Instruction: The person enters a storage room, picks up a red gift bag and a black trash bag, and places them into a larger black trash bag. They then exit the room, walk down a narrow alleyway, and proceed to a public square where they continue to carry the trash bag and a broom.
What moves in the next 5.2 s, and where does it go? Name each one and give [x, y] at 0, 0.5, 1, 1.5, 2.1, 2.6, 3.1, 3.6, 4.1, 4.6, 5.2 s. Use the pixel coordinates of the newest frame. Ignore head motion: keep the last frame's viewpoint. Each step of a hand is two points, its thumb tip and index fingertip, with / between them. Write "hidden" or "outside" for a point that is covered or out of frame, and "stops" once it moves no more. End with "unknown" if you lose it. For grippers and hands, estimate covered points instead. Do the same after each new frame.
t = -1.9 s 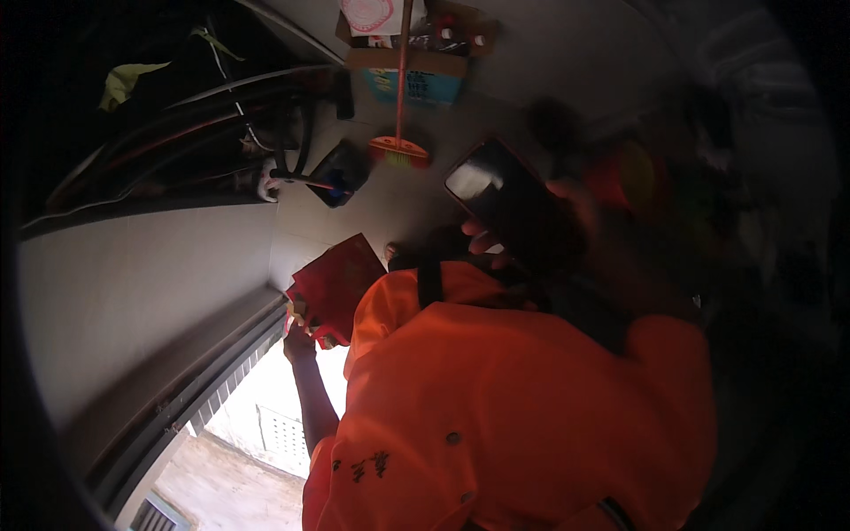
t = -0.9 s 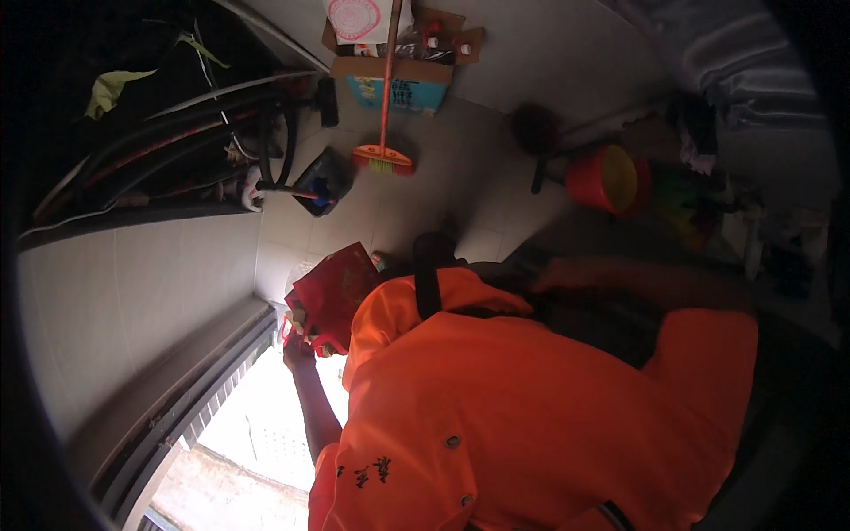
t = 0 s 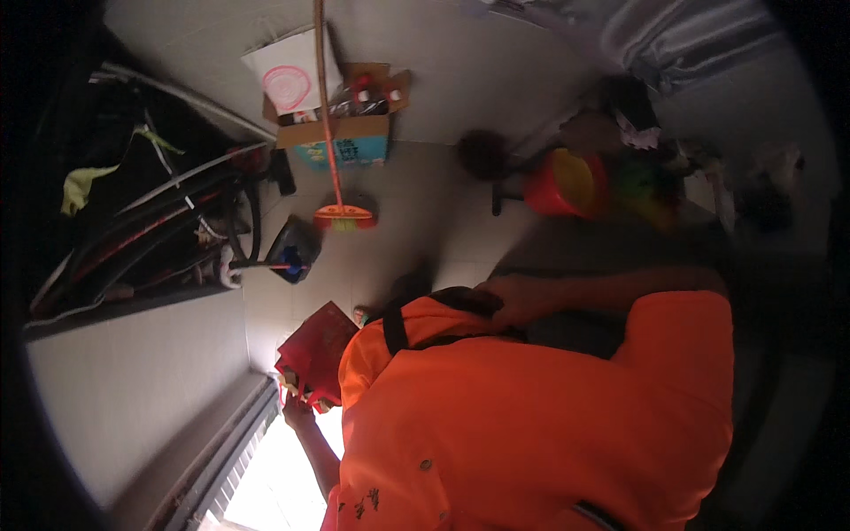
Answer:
black smartphone: [467, 300] [478, 323] [474, 324] [482, 318] [491, 321] [497, 321] [487, 316] [485, 317] [484, 323] [480, 317] hidden
red gift bag: [315, 353] [312, 347] [311, 342] [311, 338] [318, 335] [319, 345] [317, 346] [317, 346] [318, 347] [321, 344] [327, 360]
left hand: [293, 396]/[290, 386] [275, 387]/[279, 386] [276, 370]/[281, 370] [275, 365]/[279, 365] [276, 369]/[280, 368] [282, 377]/[281, 368] [276, 386]/[281, 378] [282, 382]/[280, 375] [278, 381]/[281, 381] [279, 378]/[284, 372] [300, 389]/[289, 381]
right hand: [490, 321]/[478, 304] [505, 337]/[508, 321] [493, 338]/[498, 322] [491, 341]/[486, 317] [500, 338]/[501, 315] [501, 317]/[498, 314] [503, 320]/[487, 310] [495, 311]/[486, 307] [492, 345]/[489, 320] [495, 328]/[497, 311] [504, 343]/[505, 327]

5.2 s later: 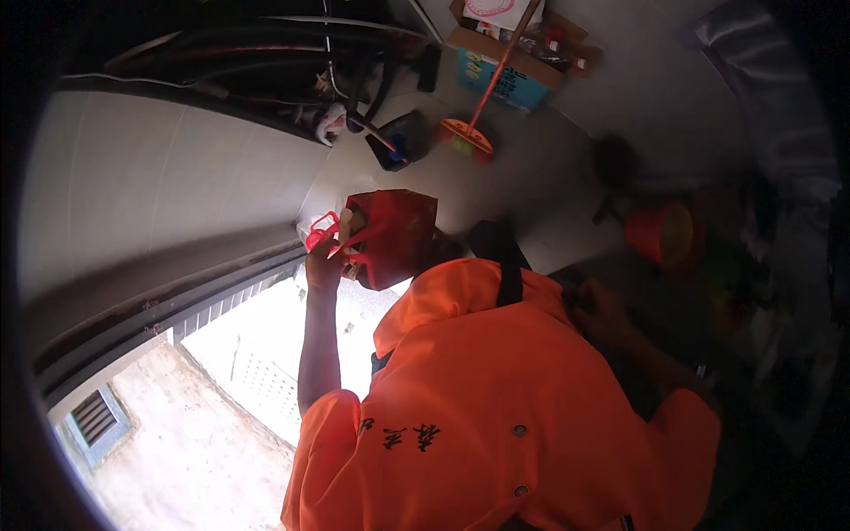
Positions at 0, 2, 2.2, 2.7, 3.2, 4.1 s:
red gift bag: [389, 238] [443, 205] [445, 196] [452, 175] [449, 182] [456, 201]
bunch of clear plastic bottles with red caps: [320, 234] hidden [378, 199] [374, 193] [371, 190] [386, 216]
left hand: [345, 251]/[338, 238] [386, 204]/[392, 201] [397, 206]/[404, 205] [408, 188]/[415, 184] [388, 192]/[389, 181] [388, 215]/[396, 215]
right hand: [575, 311]/[583, 295] [637, 237]/[630, 222] [549, 224]/[541, 214] [435, 210]/[429, 198] [487, 171]/[486, 182] [535, 182]/[528, 182]

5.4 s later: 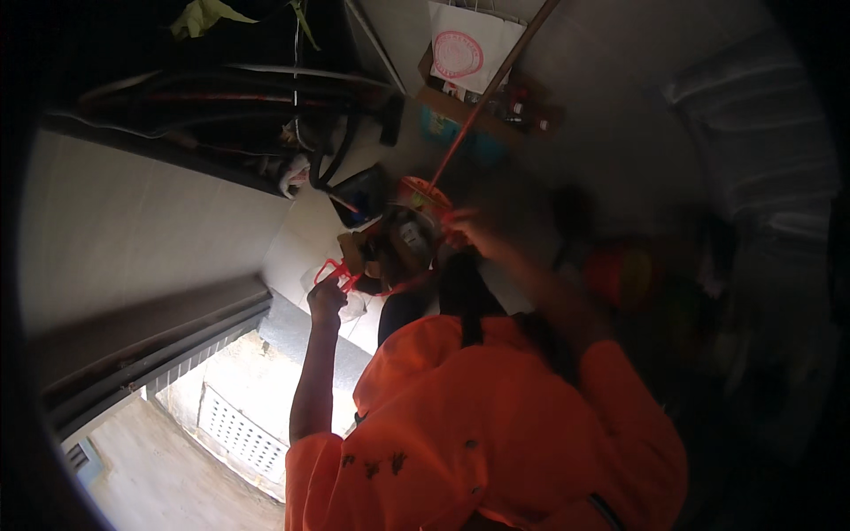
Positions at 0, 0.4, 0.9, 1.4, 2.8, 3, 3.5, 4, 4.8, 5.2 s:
red gift bag: [389, 252] [410, 235] [429, 227] [428, 237] [419, 232] [419, 231] [417, 228] [420, 230] [424, 241] [424, 241]
bunch of clear plastic bottles with red caps: [332, 281] [356, 268] [380, 246] [375, 243] [370, 245] [372, 244] [372, 247] [372, 244] stops
clear plastic bottle with red cap and handle: hidden hidden [509, 99] [509, 99] [520, 98] [526, 103] [523, 105] [512, 111] stops
left hand: [334, 282]/[338, 282] [359, 277]/[361, 279] [379, 263]/[381, 266] [379, 261]/[379, 264] [372, 263]/[374, 266] [372, 262]/[374, 266] [374, 263]/[375, 267] [374, 263]/[375, 264] stops
right hand: [451, 224]/[446, 224] [457, 222]/[454, 225] [466, 234]/[465, 234] [532, 126]/[536, 112] [543, 93]/[545, 95] [552, 97]/[553, 100] [551, 100]/[553, 102] [534, 108]/[538, 109] [501, 213]/[501, 213] [469, 254]/[472, 248]

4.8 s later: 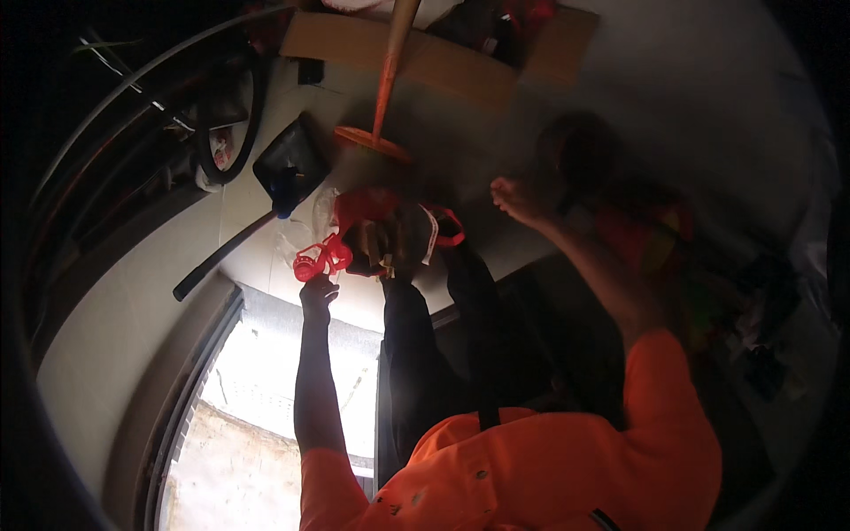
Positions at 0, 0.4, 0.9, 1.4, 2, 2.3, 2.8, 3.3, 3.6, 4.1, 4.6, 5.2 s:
red gift bag: [381, 235] [383, 233] [358, 248] [360, 290] [380, 327] [387, 296] [370, 293] [352, 317] [354, 324] [327, 399] [322, 438] [309, 411]
bunch of clear plastic bottles with red caps: [309, 248] [308, 253] [300, 276] [282, 355] hidden hidden hidden hidden hidden [269, 434] [287, 459] [279, 433]
black folding umbrella: hidden hidden hidden [765, 271] [765, 271] [765, 271] [759, 272] [781, 290] [790, 371] outside [352, 378] [328, 360]
left hand: [320, 280]/[326, 276] [324, 287]/[326, 283] [317, 301]/[320, 302] [311, 357]/[319, 332] [317, 367]/[316, 356] [299, 369]/[306, 369] [274, 367]/[288, 378] [267, 390]/[279, 393] [269, 384]/[280, 374] [283, 417]/[291, 413] [285, 455]/[310, 436] [293, 433]/[293, 419]
right hand: [493, 194]/[492, 190] [449, 236]/[453, 221] [398, 254]/[394, 248] [330, 357]/[302, 335] [350, 389]/[340, 381] [762, 233]/[758, 230] [775, 234]/[784, 240] [806, 290]/[806, 293] unknown

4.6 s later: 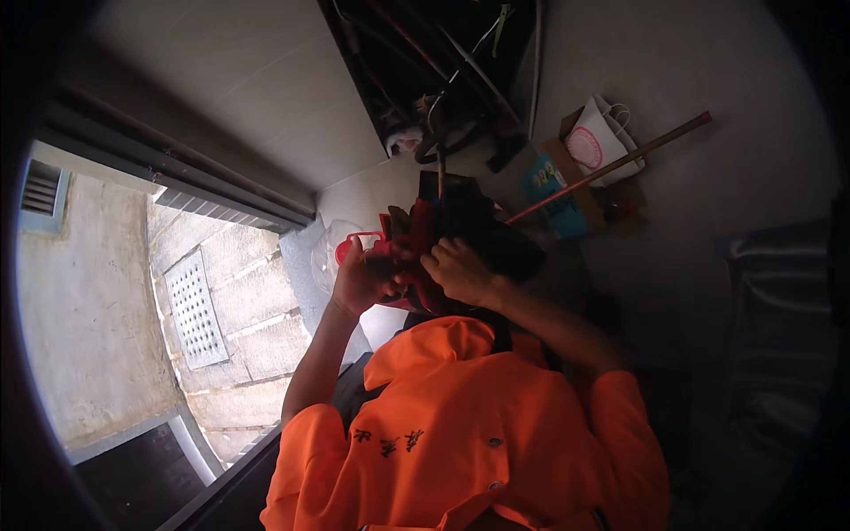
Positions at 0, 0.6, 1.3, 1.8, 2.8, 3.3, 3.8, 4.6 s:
red gift bag: [409, 252] [376, 256] [329, 257] [340, 250] hidden hidden hidden [309, 283]
bunch of clear plastic bottles with red caps: [347, 244] [328, 245] [289, 275] [295, 278] [307, 282] [308, 293] [309, 302] hidden
black folding umbrella: [478, 239] [424, 249] [368, 239] [371, 226] [377, 228] [380, 229] [350, 252] [305, 252]
black long-handled dustpan: [442, 187] [442, 187] [442, 187] [440, 180] [375, 180] [356, 179] [320, 202] [282, 242]
orange broom with wooden handle: [502, 215] [502, 215] [502, 215] [502, 215] [502, 215] [502, 215] [496, 219] [513, 251]
left hand: [356, 238]/[398, 247] [338, 257]/[355, 250] [311, 270]/[318, 266] [315, 255]/[321, 257] [333, 252]/[348, 256] [318, 257]/[329, 251] [305, 271]/[303, 264] [252, 281]/[264, 277]
right hand: [442, 269]/[436, 266] [453, 269]/[449, 256] [485, 214]/[484, 215] [445, 163]/[452, 145] [332, 219]/[337, 215] [329, 253]/[321, 241] [613, 168]/[618, 162] [574, 318]/[578, 315]

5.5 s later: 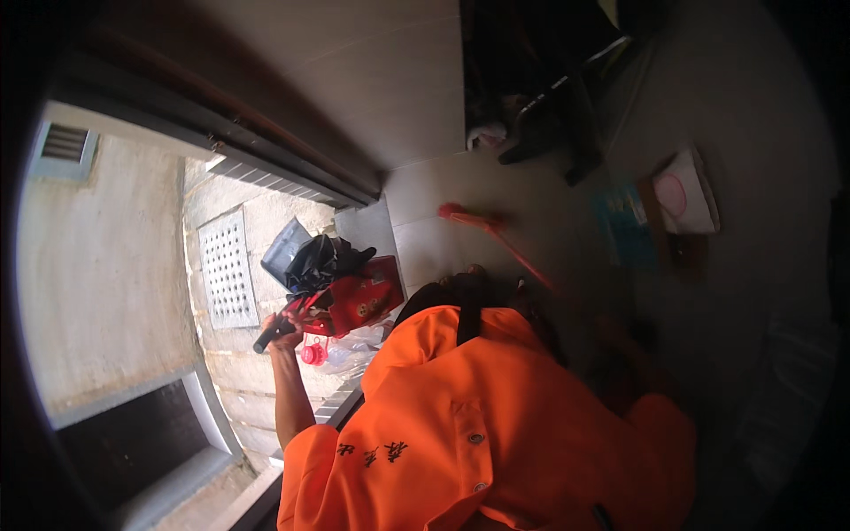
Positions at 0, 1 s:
bunch of clear plastic bottles with red caps: [339, 353] [362, 327]
black folding umbrella: [320, 263] [308, 298]
black long-handled dustpan: [287, 252] [294, 325]
orange broom with wooden handle: [466, 218] [305, 241]
left hand: [270, 306]/[283, 303] [308, 337]/[312, 334]
right hand: [594, 337]/[593, 326] [344, 211]/[340, 212]

